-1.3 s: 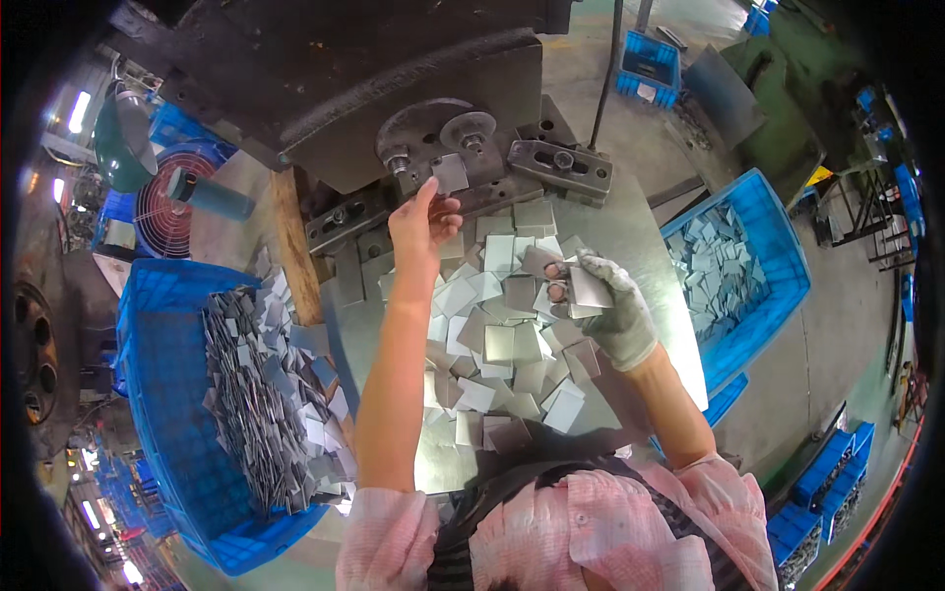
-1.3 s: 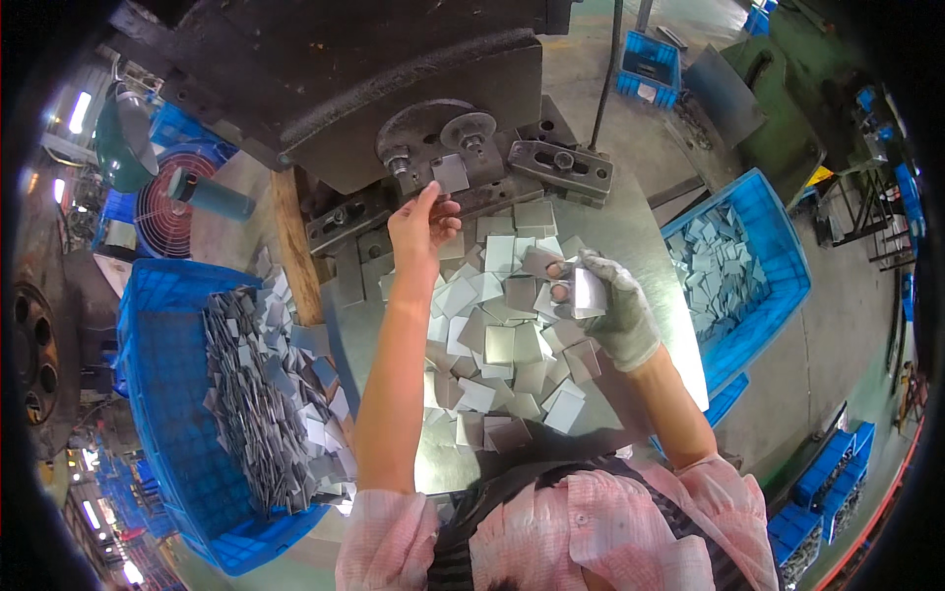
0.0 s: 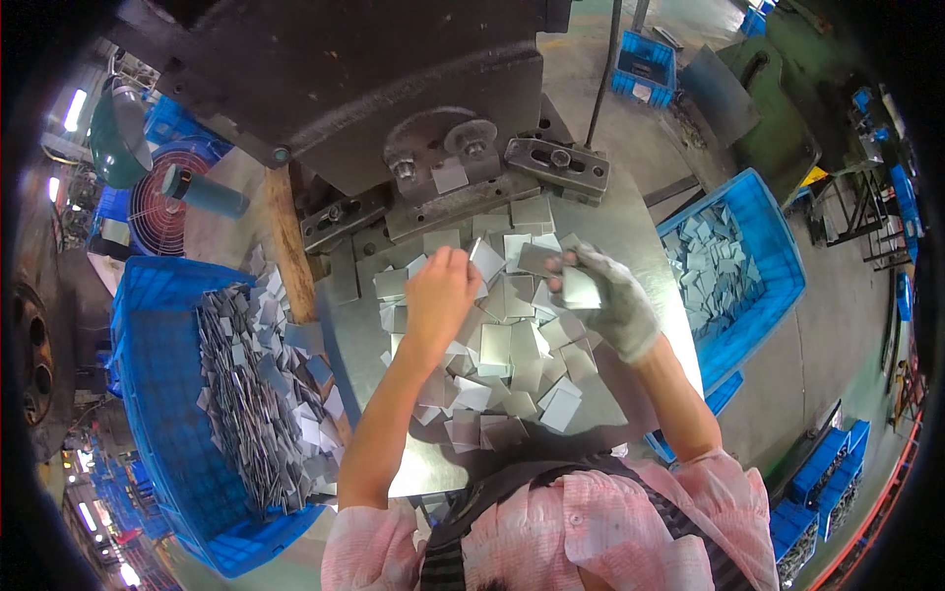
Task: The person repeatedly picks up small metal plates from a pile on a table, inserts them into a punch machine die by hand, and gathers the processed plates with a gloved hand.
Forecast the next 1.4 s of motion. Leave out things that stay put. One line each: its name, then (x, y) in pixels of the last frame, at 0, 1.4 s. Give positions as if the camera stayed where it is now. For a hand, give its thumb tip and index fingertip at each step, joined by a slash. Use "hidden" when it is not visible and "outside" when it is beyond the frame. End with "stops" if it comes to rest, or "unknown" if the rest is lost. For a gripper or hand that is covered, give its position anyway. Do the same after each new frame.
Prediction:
stack of small metal plates: (580, 288) (568, 303)
small square metal plate: (475, 254) (450, 177)
left hand: (471, 268)/(458, 264) (433, 183)/(440, 192)
right hand: (590, 249)/(574, 255) (576, 260)/(560, 270)

